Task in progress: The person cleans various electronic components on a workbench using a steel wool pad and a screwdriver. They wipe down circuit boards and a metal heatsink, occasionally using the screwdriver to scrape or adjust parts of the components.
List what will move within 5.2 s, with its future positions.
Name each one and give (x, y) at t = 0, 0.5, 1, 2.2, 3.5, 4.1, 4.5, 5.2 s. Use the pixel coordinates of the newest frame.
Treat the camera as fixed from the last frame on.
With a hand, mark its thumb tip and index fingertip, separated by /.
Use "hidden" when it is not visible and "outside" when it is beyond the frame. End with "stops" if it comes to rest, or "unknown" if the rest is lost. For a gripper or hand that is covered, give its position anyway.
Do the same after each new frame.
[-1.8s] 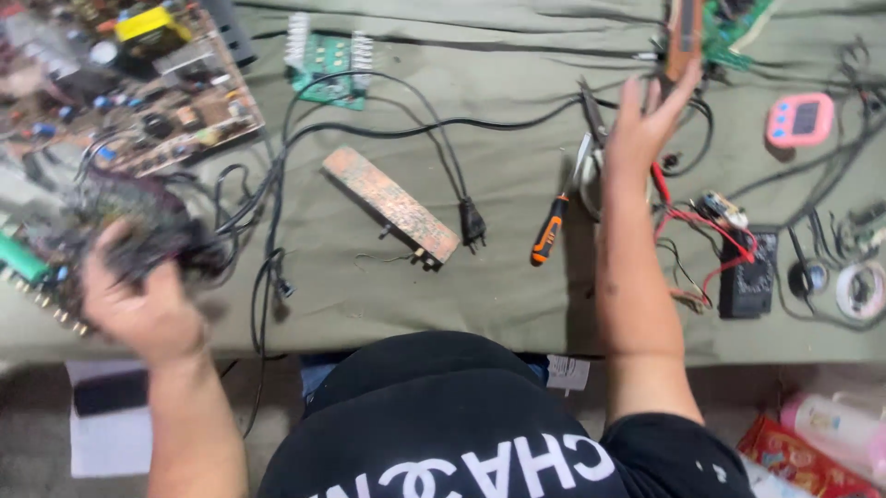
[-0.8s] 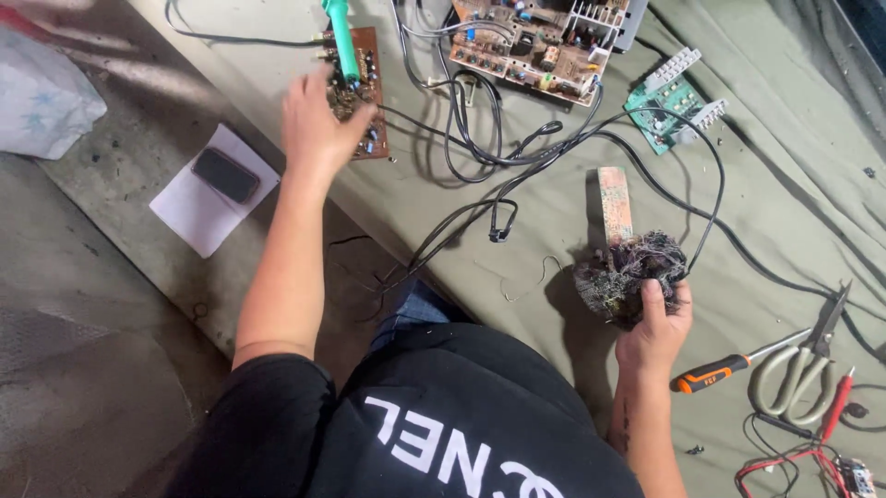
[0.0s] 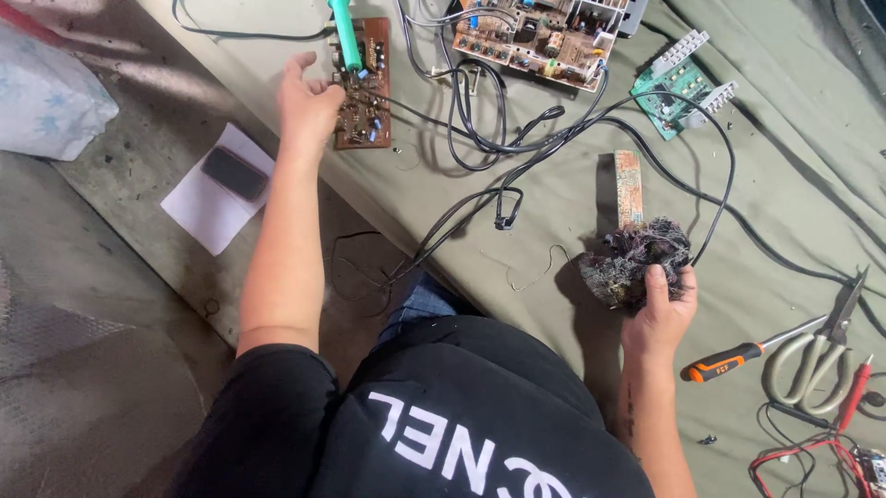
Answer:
dark steel wool pad: (634, 263) (608, 257) (610, 263) (568, 305) (568, 305) (567, 302) (545, 297) (557, 286)
narrow green circuit board with copper back: (629, 194) (629, 194) (629, 194) (622, 214) (644, 245) outside outside hidden
brown circuit board with knobs: (360, 86) (365, 86) (353, 80) (552, 172) (597, 233) outside outside outside
left hand: (336, 94)/(315, 57) (361, 89)/(337, 70) (337, 59)/(318, 43) (538, 185)/(543, 137) (610, 256)/(618, 211) (610, 289)/(635, 239) (607, 282)/(619, 254) (570, 256)/(585, 243)
right hand: (656, 268)/(668, 257) (588, 276)/(632, 253) (587, 272)/(631, 251) (600, 266)/(636, 238) (635, 293)/(668, 252) outside outside (867, 270)/outside

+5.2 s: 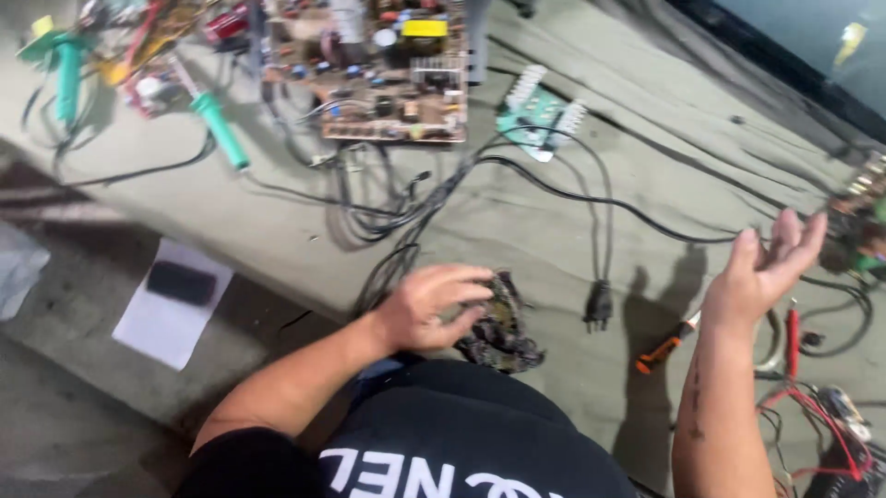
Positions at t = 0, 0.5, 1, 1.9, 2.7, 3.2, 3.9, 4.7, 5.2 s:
large TV mainboard: (371, 58) (371, 58) (386, 67) (394, 69) (390, 76) (389, 98) stops
small green board with white terminals: (540, 118) (540, 118) (540, 118) (540, 118) (540, 118) (540, 118) (540, 118) (574, 107) (562, 155)
orange and black screwdriver: (678, 336) (678, 336) (678, 336) (678, 336) (678, 336) (678, 336) (678, 336) (687, 331) (694, 326)
left hand: (477, 310)/(485, 295) (298, 106)/(261, 73) (315, 65)/(267, 30) (328, 91)/(295, 62) (332, 109)/(294, 80) (377, 253)/(355, 212) (417, 255)/(403, 228) (580, 120)/(567, 122) (521, 195)/(538, 175)
right hand: (754, 237)/(820, 222) (516, 271)/(528, 245) (529, 264)/(530, 256) (535, 262)/(534, 258) (534, 264)/(535, 259) (529, 267)/(535, 260) (630, 327)/(658, 313) (684, 356)/(694, 349) (696, 352)/(712, 348)

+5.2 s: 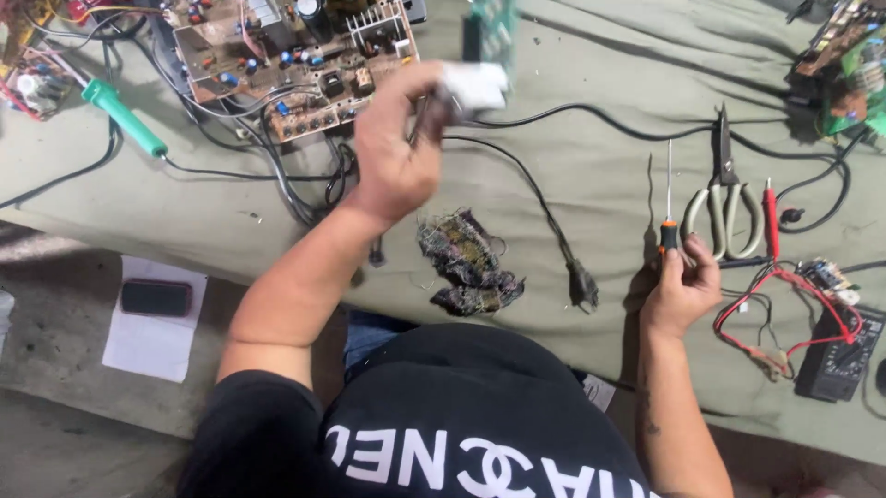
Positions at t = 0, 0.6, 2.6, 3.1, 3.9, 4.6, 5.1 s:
small green board with white terminals: (482, 58) (473, 220) (481, 231) (481, 231) (481, 231) (518, 221) (560, 103)
orange and black screwdriver: (669, 228) (554, 231) (594, 98) (580, 115) (562, 161) stops
finned metal heatsink: hidden hidden hidden hidden (469, 211) (454, 183) (471, 178)
left hand: (440, 111)/(452, 82) (466, 256)/(468, 244) unknown
right hand: (674, 253)/(690, 246) (579, 244)/(589, 229) (573, 137)/(585, 125) (569, 135)/(583, 123) (517, 224)/(526, 186) (514, 263)/(519, 199) (560, 111)/(601, 78)

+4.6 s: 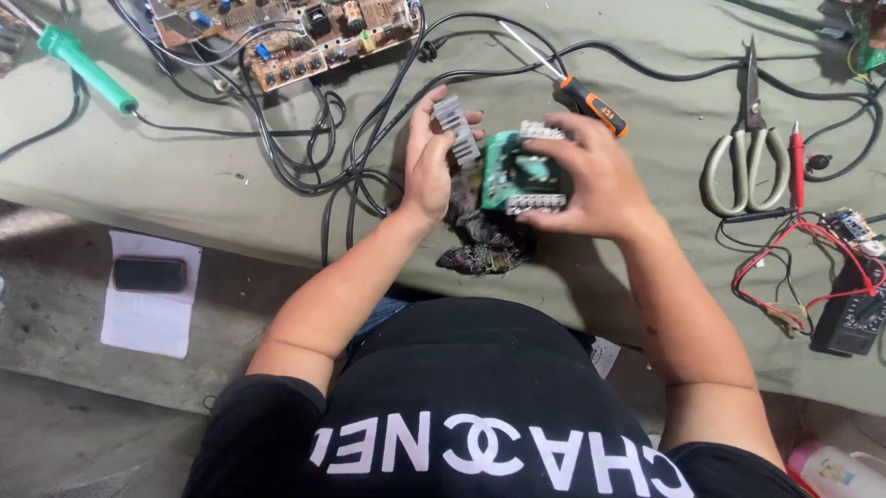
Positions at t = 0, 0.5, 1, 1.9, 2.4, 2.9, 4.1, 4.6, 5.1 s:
dark steel wool pad: (482, 241) (482, 241) (482, 241) (518, 154) (491, 165) (486, 144) (502, 162) (498, 157) (499, 156)
small green board with white terminals: (526, 172) (576, 29) (504, 20) (500, 14) stops
orange and black screwdriver: (570, 89) (570, 89) (570, 89) (570, 89) (570, 89) (570, 89) (565, 160) (537, 155) (543, 157)
finned metal heatsink: (455, 130) (475, 124) (484, 122) (464, 123) (470, 113) (468, 110) (468, 102) stops
left hand: (450, 133)/(445, 92) (474, 138)/(468, 98) (501, 140)/(473, 93) (453, 118)/(458, 86) (452, 120)/(471, 107) (447, 116)/(457, 98) (473, 121)/(465, 95) (459, 117)/(465, 98) (460, 120)/(460, 101)
right hand: (523, 217)/(529, 143) (577, 37)/outside (490, 37)/outside (544, 130)/(548, 125) (493, 147)/(494, 131) (489, 136)/(487, 118) (593, 196)/(589, 173) (554, 222)/(562, 193) (576, 217)/(576, 210)

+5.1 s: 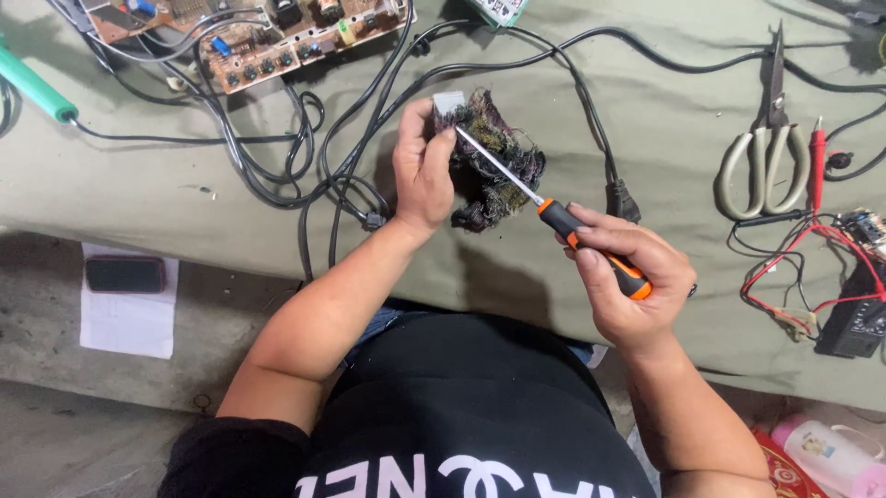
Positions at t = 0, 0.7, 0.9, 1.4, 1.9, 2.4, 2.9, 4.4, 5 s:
dark steel wool pad: (491, 163) (503, 174) (505, 171) (499, 171) (500, 169) (498, 153) (477, 163) (484, 187) (491, 205)
orange and black screwdriver: (551, 210) (567, 211) (525, 192) (536, 172) (550, 171) (560, 175) (526, 186) (516, 178) (514, 181)
finned metal heatsink: (448, 108) (487, 127) (474, 129) (478, 140) (457, 136) (446, 139) (451, 104) (477, 115) (492, 133)
left hand: (447, 129)/(446, 107) (473, 136)/(475, 120) (468, 138)/(477, 109) (460, 140)/(486, 131) (439, 111)/(467, 97) (425, 114)/(451, 108) (487, 130)/(458, 84) (470, 141)/(473, 107) (486, 155)/(492, 120)
right hand: (582, 249)/(581, 239) (570, 230)/(560, 179) (534, 218)/(523, 189) (545, 190)/(547, 189) (553, 186)/(541, 170) (529, 172)/(531, 160) (505, 180)/(500, 173) (538, 206)/(516, 175) (536, 209)/(518, 175)

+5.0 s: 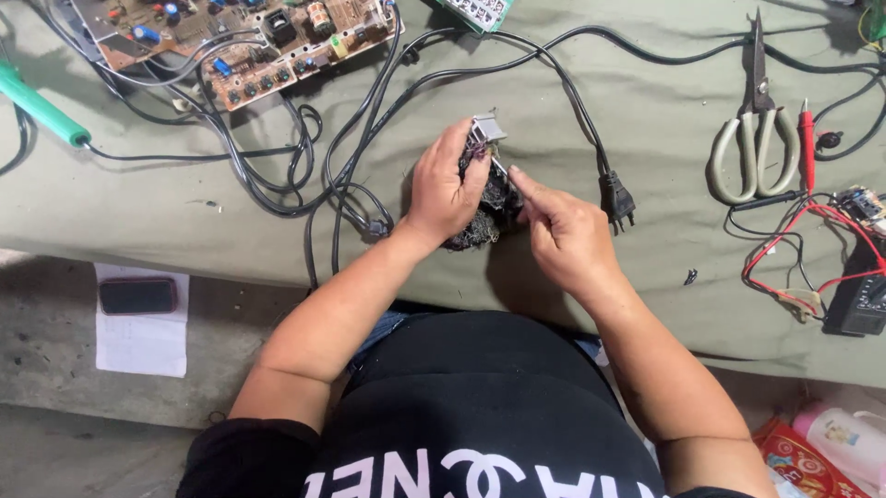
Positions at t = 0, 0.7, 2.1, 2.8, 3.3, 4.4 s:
dark steel wool pad: (487, 201) (487, 193) (486, 206) (467, 199) (464, 197) (471, 192)
orange and black screwdriver: (508, 176) (514, 179) (500, 174) (491, 172) (488, 177) (491, 167)
finned metal heatsink: (485, 131) (475, 118) (477, 137) (451, 120) (448, 122) (456, 125)
left hand: (480, 152)/(484, 119) (471, 143)/(467, 110) (475, 139)/(477, 118) (435, 124)/(452, 105) (418, 128)/(454, 112) (439, 126)/(455, 114)
right hand: (532, 203)/(512, 171) (541, 204)/(519, 179) (521, 199)/(502, 173) (515, 196)/(495, 171) (511, 200)/(492, 177) (513, 192)/(494, 166)

